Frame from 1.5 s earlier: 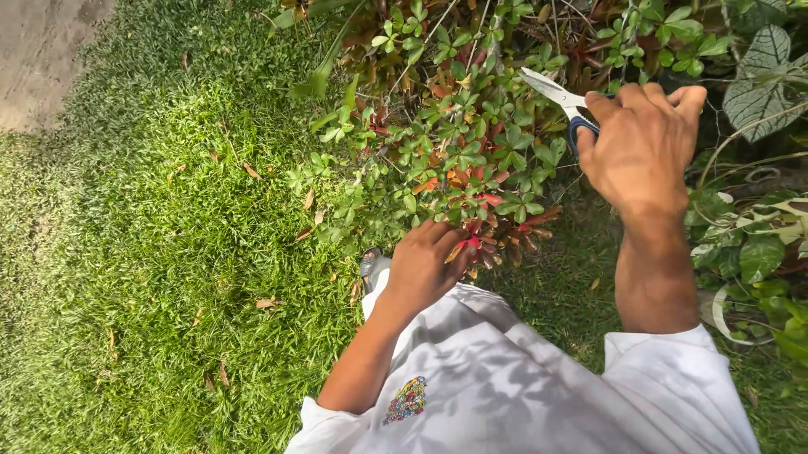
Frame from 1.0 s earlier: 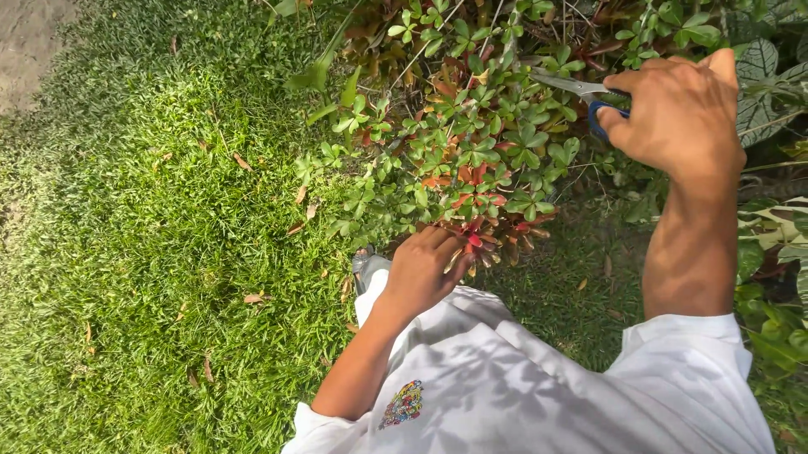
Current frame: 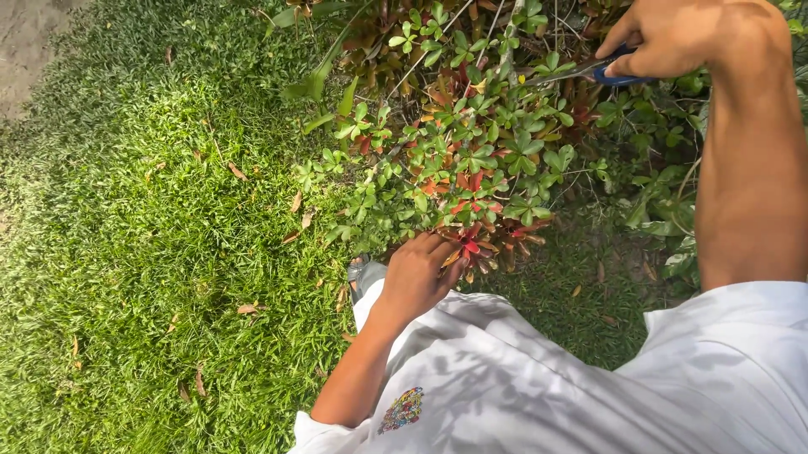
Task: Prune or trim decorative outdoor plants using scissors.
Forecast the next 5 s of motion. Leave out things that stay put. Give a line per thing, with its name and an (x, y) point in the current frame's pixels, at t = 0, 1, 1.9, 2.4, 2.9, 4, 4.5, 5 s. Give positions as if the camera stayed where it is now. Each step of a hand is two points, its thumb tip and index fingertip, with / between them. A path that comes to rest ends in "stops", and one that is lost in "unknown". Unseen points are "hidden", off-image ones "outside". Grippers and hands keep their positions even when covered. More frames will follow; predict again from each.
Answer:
blue-handled scissors: (591, 69) (619, 99) (603, 101) (593, 96) (615, 110) (320, 331) (304, 339) (384, 277)
left hand: (462, 261)/(459, 249) (470, 274)/(464, 266) (480, 271)/(468, 268) (479, 270)/(466, 266) (468, 277)/(456, 273) (321, 382)/(310, 375) (317, 388)/(305, 381) (385, 344)/(372, 338)
right hand: (610, 76)/(607, 52) (659, 117)/(652, 92) (644, 111)/(617, 86) (635, 107)/(605, 83) (648, 134)/(629, 101) (353, 349)/(335, 316) (339, 356)/(317, 326) (419, 295)/(399, 264)

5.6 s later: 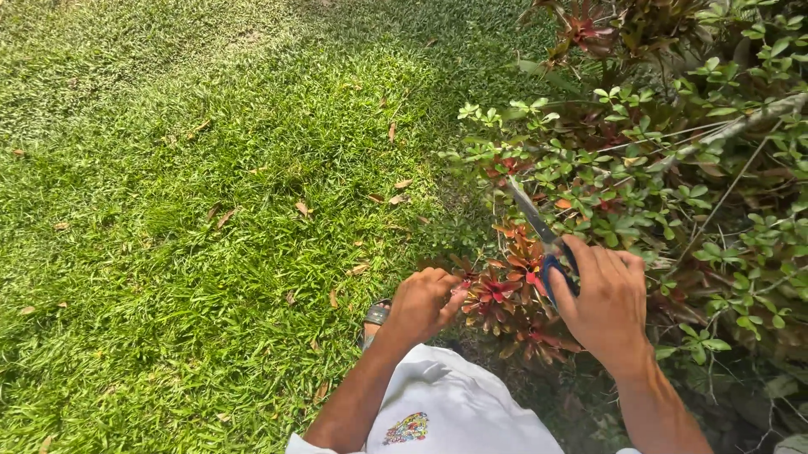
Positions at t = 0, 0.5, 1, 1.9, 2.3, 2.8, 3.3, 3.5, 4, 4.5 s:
blue-handled scissors: (549, 238) (584, 245) (631, 233) (633, 237) (638, 245) (618, 252) (638, 249) (639, 250) (633, 249) (610, 249)
left hand: (464, 294)/(459, 283) (478, 307)/(469, 296) (483, 311)/(476, 294) (489, 309)/(482, 294) (494, 306)/(488, 293) (495, 305)/(490, 295) (501, 307)/(494, 296) (501, 307)/(495, 297) (503, 306)/(496, 297) (531, 298)/(535, 267)
right hand: (552, 271)/(567, 239) (587, 278)/(604, 245) (625, 264)/(644, 238) (629, 269)/(650, 242) (633, 277)/(653, 251) (618, 284)/(635, 256) (635, 282)/(652, 255) (635, 281)/(653, 254) (632, 280)/(649, 253) (608, 276)/(620, 252)

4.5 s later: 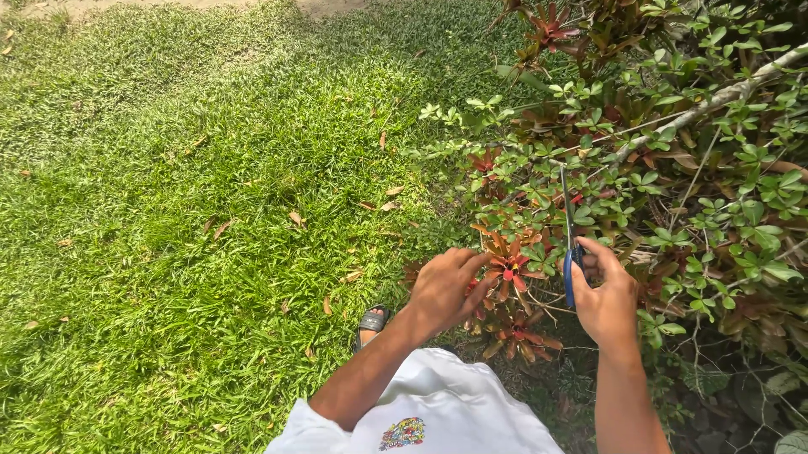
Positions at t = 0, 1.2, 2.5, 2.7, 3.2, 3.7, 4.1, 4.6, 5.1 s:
blue-handled scissors: (569, 237) (638, 290) (584, 182) (588, 194) (533, 228) (591, 288) (577, 343) (598, 369) (582, 352)
left hand: (490, 287)/(492, 256) (557, 276)/(563, 255) (540, 268)/(540, 251) (537, 266)/(537, 245) (502, 250)/(499, 234) (478, 240)/(474, 226) (498, 237)/(494, 223) (545, 266)/(545, 250) (588, 282)/(601, 267)
right hand: (568, 264)/(580, 241) (634, 309)/(642, 291) (578, 216)/(594, 190) (586, 223)/(604, 197) (540, 257)/(545, 231) (594, 321)/(601, 285) (592, 383)/(596, 339) (597, 406)/(604, 371) (570, 380)/(584, 355)

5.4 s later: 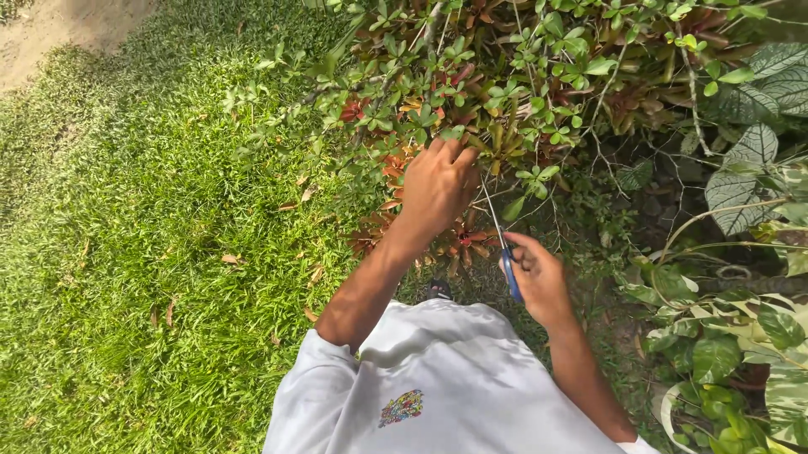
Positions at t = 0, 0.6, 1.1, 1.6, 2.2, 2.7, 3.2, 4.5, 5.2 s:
blue-handled scissors: (500, 235) (509, 226) (509, 222) (507, 227) (555, 218) (609, 202) (489, 219) (383, 237) (332, 278)
left hand: (473, 177)/(475, 154) (452, 183)/(459, 164) (452, 184)/(458, 169) (453, 185)/(457, 172) (494, 196)/(473, 189) (540, 150)/(530, 142) (442, 246)/(429, 241) (352, 283)/(344, 279) (313, 313)/(309, 306)
right hand: (506, 261)/(508, 236) (527, 244)/(513, 226) (524, 241)/(512, 223) (523, 248)/(510, 226) (572, 256)/(549, 224) (615, 231)/(613, 205) (498, 246)/(491, 206) (395, 260)/(386, 234) (341, 301)/(335, 278)

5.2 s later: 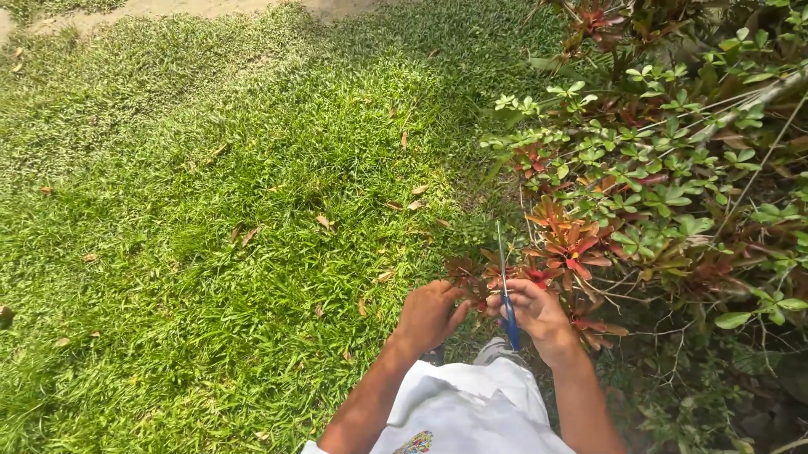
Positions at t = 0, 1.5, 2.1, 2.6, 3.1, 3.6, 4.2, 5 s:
blue-handled scissors: (504, 285) outside outside outside outside outside outside outside
left hand: (468, 305)/(463, 297) (706, 343)/(690, 338) (727, 339)/(710, 337) (722, 333)/(707, 327) outside/(792, 296) (777, 311)/(767, 278) outside outside
right hand: (509, 308)/(499, 286) outside outside outside outside outside/(807, 340) outside outside

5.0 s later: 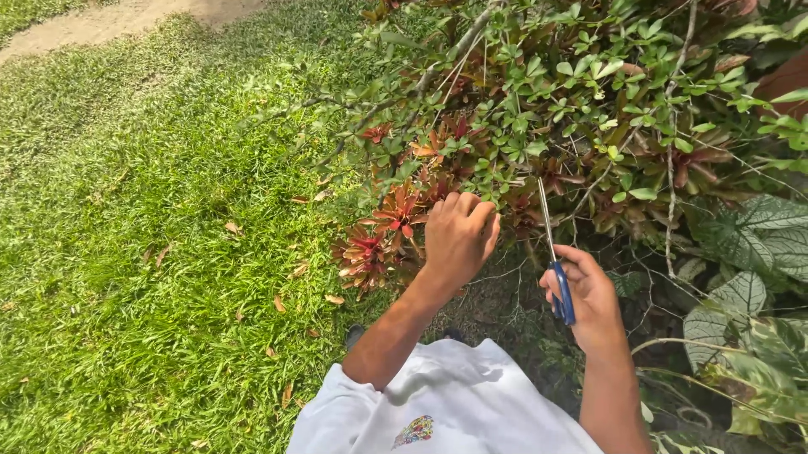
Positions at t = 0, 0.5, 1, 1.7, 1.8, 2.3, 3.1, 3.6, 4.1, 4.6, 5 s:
blue-handled scissors: (552, 250) (536, 231) (524, 218) (530, 218) (532, 219) (532, 215) (523, 216) (526, 215) (550, 211) (567, 148) (565, 147)
left hand: (499, 220)/(492, 210) (496, 222)/(488, 215) (484, 224)/(476, 215) (473, 224)/(465, 214) (473, 223)/(463, 214) (469, 221)/(458, 213) (466, 220)/(456, 214) (465, 222)/(455, 215) (474, 227)/(465, 217) (466, 226)/(456, 219) (460, 224)/(448, 218)
right hand: (549, 278)/(553, 249) (530, 256)/(538, 231) (520, 240)/(526, 217) (521, 242)/(530, 218) (522, 242)/(533, 219) (531, 237)/(542, 210) (521, 239)/(527, 214) (517, 244)/(527, 218) (559, 238)/(545, 218) (574, 171)/(555, 159) (577, 168)/(561, 164)

